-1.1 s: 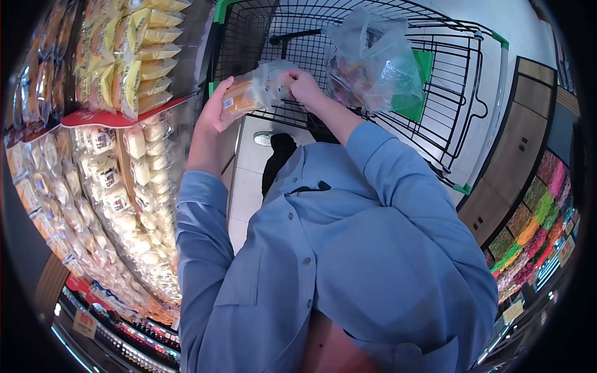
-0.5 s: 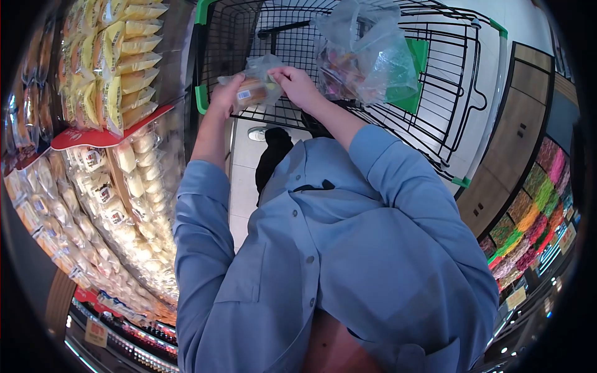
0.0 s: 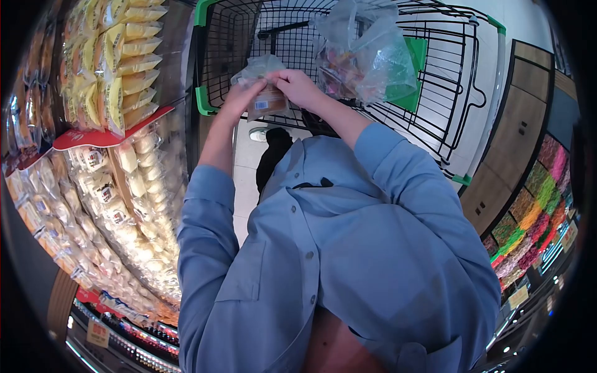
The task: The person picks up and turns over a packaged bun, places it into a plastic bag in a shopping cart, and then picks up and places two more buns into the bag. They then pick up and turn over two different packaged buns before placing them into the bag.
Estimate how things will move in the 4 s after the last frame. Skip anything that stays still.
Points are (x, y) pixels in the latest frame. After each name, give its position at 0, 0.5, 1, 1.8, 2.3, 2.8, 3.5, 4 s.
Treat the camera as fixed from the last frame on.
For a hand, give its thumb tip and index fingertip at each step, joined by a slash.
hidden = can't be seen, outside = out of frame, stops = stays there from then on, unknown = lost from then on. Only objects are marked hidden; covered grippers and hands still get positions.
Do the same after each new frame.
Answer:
small clear plastic bag of buns: (261, 84) (285, 78) (249, 86) stops
left hand: (263, 82)/(265, 83) (258, 81)/(265, 82) (226, 74)/(224, 79) (235, 113)/(213, 98) (237, 193)/(228, 190) (216, 170)/(211, 162) (221, 187)/(216, 178) (229, 182)/(223, 175)
right hand: (273, 77)/(266, 73) (265, 96)/(256, 97) (286, 91)/(278, 89) (271, 100)/(271, 98) (296, 135)/(305, 143) (320, 141)/(324, 135) (303, 137)/(306, 130) (305, 161)/(303, 151)

